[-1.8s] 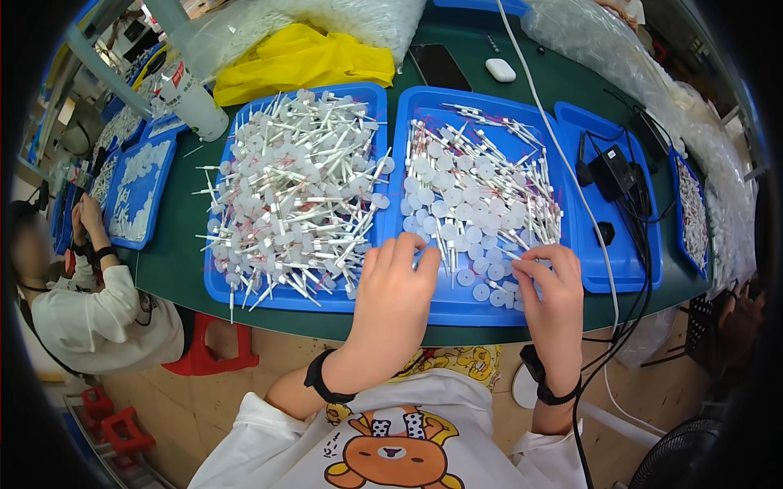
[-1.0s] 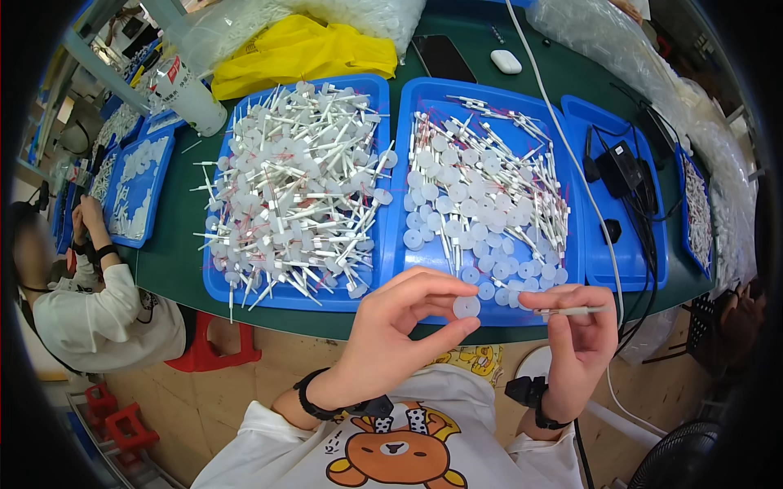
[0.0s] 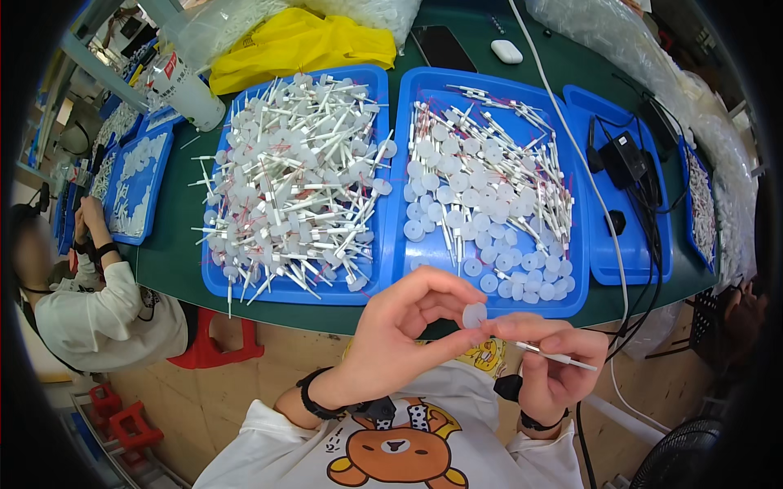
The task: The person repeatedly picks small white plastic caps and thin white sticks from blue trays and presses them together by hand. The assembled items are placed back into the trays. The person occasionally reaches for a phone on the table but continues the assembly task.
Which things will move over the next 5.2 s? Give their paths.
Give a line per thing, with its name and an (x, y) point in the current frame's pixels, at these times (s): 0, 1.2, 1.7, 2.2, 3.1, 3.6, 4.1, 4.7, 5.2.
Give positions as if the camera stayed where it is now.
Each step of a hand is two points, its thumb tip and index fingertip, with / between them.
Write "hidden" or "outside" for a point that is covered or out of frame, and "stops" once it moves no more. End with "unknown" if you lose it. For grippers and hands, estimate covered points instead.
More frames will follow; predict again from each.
translucent white round cap: (475, 315) (471, 341) (473, 355) (313, 251) hidden hidden hidden hidden hidden
thin white stick with red wires: (554, 357) (490, 344) (481, 354) (340, 244) hidden hidden hidden hidden hidden
translucent white round cap: (418, 264) (418, 264) (418, 264) (418, 264) (423, 268) (425, 270) (439, 292) (439, 306) (443, 306)
thin white stick with red wires: hidden hidden hidden hidden hidden (518, 283) (504, 289) (503, 305) (503, 318)
left hand: (476, 340)/(472, 295) (468, 361)/(470, 332) (463, 362)/(464, 344) (325, 259)/(296, 234) (416, 278)/(429, 258) (422, 284)/(432, 259) (449, 311)/(437, 276) (443, 332)/(432, 292) (450, 325)/(451, 294)
right hand: (517, 352)/(544, 340) (481, 349)/(496, 340) (485, 351)/(473, 354) (507, 322)/(504, 302) (514, 294)/(518, 285) (510, 285)/(516, 275) (499, 302)/(509, 285) (485, 344)/(472, 305) (494, 346)/(474, 311)

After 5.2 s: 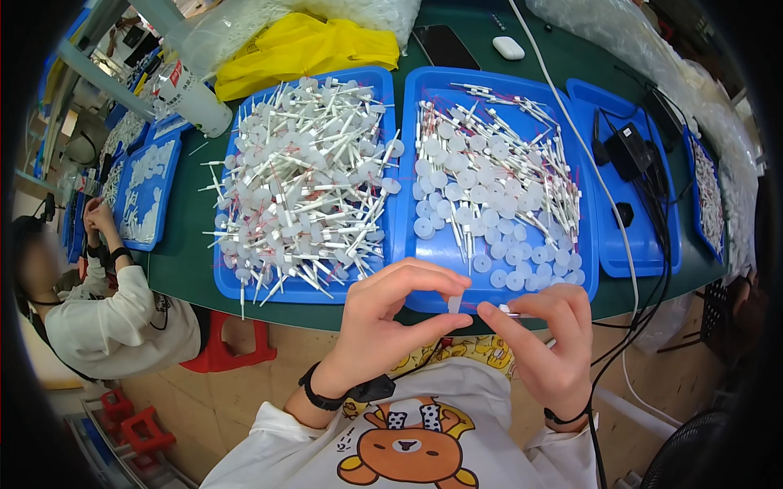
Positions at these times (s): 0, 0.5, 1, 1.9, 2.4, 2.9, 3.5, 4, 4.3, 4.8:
translucent white round cap: (454, 302) (473, 319) (473, 337) (308, 281) (319, 282) hidden hidden hidden hidden hidden
thin white stick with red wires: (514, 313) (492, 319) (487, 333) (334, 264) (340, 281) hidden hidden hidden hidden hidden
translucent white round cap: (482, 263) (482, 263) (482, 263) (482, 263) (482, 263) (482, 263) (476, 274) (470, 284) (469, 289) (458, 283)
left hand: (461, 321)/(462, 289) (468, 342)/(474, 306) (469, 347)/(469, 332) (314, 294)/(297, 276) (319, 290)/(312, 282) (350, 282)/(342, 271) (475, 276)/(484, 251) (464, 299)/(474, 269) (464, 305)/(470, 276) (457, 304)/(459, 259)
right hand: (506, 341)/(485, 307) (487, 334)/(497, 307) (482, 344)/(494, 328) (513, 321)/(515, 300) (514, 322)/(514, 309) (535, 299)/(537, 287) (545, 259)/(542, 238) (535, 253)/(535, 236) (536, 245)/(539, 229) (531, 290)/(528, 268)

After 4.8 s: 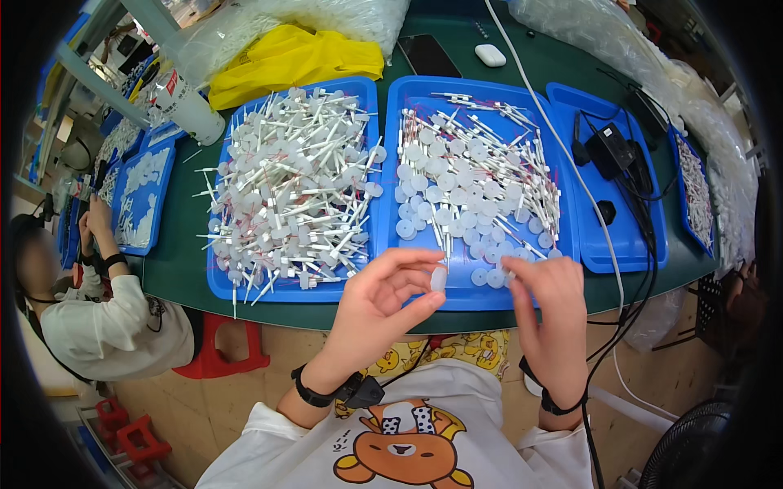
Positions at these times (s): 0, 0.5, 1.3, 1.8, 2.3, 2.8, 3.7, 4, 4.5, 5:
translucent white round cap: (438, 279) (439, 294) (446, 296) (446, 295) (446, 300) (453, 302) (455, 312) (463, 323) (459, 344) (451, 370)
thin white stick with red wires: (508, 274) (505, 291) (500, 318) (498, 326) (493, 325) (492, 322) (489, 323) (487, 330) (472, 343) (461, 372)
left hand: (439, 300)/(440, 257) (435, 315)/(442, 269) (441, 314)/(451, 281) (442, 310)/(452, 276) (441, 310)/(454, 288) (450, 326)/(457, 284) (452, 335)/(460, 295) (457, 342)/(466, 304) (452, 361)/(462, 328) (440, 383)/(453, 357)
right hand: (512, 285)/(507, 264) (486, 342)/(462, 306) (490, 345)/(476, 315) (485, 346)/(474, 322) (490, 345)/(481, 328) (489, 350)/(481, 328) (485, 345)/(482, 326) (477, 338)/(483, 317) (470, 352)/(470, 336) (464, 366)/(444, 378)

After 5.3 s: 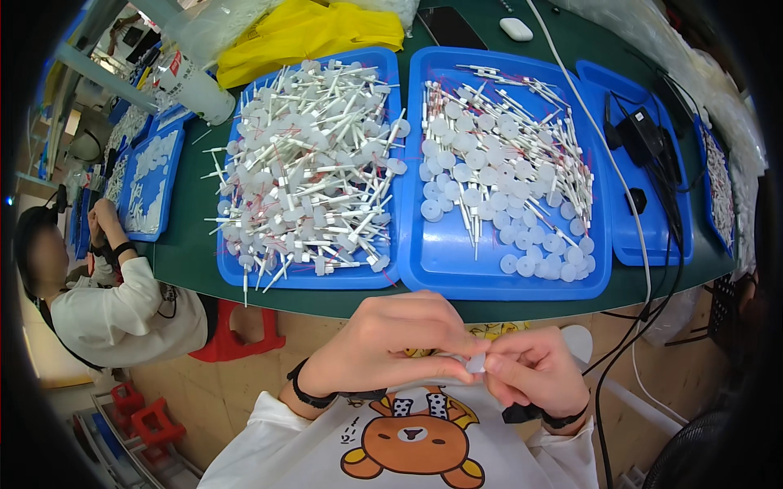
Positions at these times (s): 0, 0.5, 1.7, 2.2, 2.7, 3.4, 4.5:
translucent white round cap: hidden hidden (493, 261) (482, 267) (469, 260) (477, 277) (485, 290)
thin white stick with red wires: hidden hidden (554, 231) (550, 262) (528, 324) hidden (534, 305)
left hand: (461, 378)/(474, 346) (350, 226)/(323, 193) (494, 266)/(496, 250) (480, 287)/(482, 246) (457, 258)/(484, 245) (466, 277)/(491, 253) (478, 303)/(493, 274)
right hand: (486, 360)/(467, 366) (535, 297)/(531, 283) (563, 241)/(569, 234) (552, 272)/(550, 245) (517, 315)/(501, 279) (518, 314)/(488, 281) (521, 334)/(506, 298)

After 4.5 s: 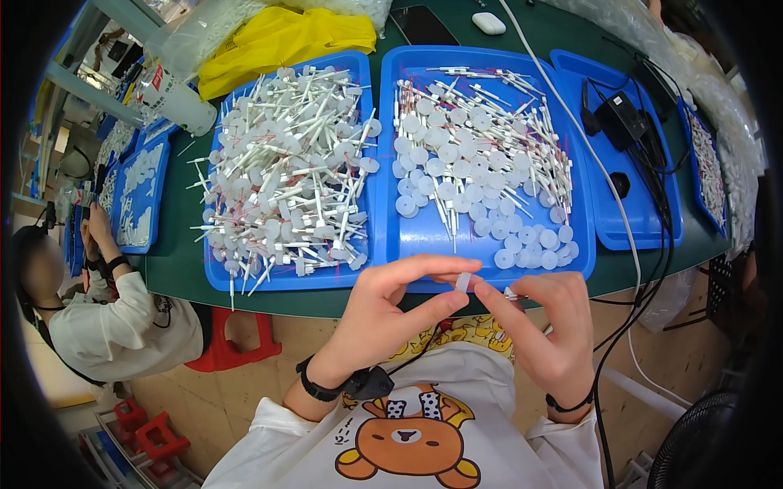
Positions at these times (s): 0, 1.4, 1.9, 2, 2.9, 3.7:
translucent white round cap: (462, 282) (469, 341) hidden hidden hidden hidden
thin white stick with red wires: (514, 295) (481, 348) hidden hidden hidden hidden
white earbud case: (488, 23) (488, 23) (488, 23) (488, 23) (472, 18) (426, 241)
left hand: (456, 295)/(469, 266) (463, 357)/(473, 325) (324, 233)/(309, 201) (353, 252)/(347, 224) (412, 315)/(412, 300) (399, 270)/(397, 236)
right hand: (503, 325)/(482, 289) (475, 339)/(468, 333) (536, 163)/(540, 160) (496, 92)/(514, 97) (474, 26)/(474, 12) (441, 225)/(421, 203)

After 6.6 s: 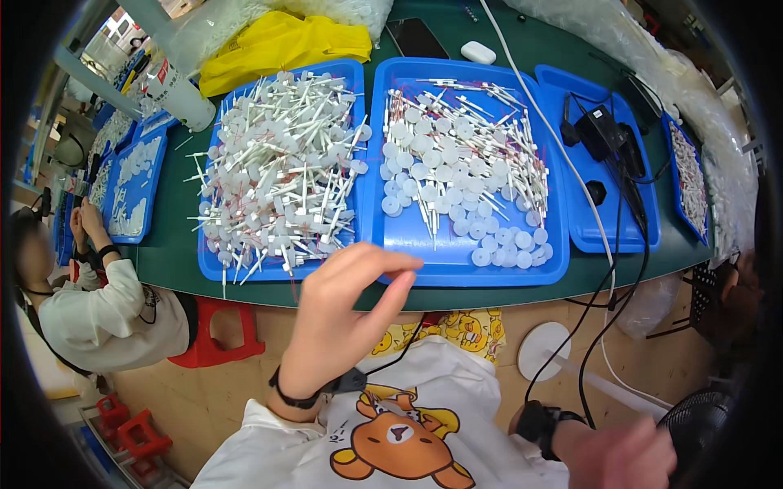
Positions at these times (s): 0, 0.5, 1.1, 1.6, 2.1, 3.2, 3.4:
translucent white round cap: hidden hidden hidden (458, 230) (454, 219) (442, 249) (443, 253)
thin white stick with red wires: hidden hidden hidden (493, 208) (489, 206) (503, 267) (499, 269)
left hand: (403, 277)/(407, 263) (417, 223)/(410, 223) (423, 229)/(419, 226) (453, 246)/(452, 227) (446, 248)/(454, 229) (430, 258)/(447, 231) (434, 277)/(449, 236)

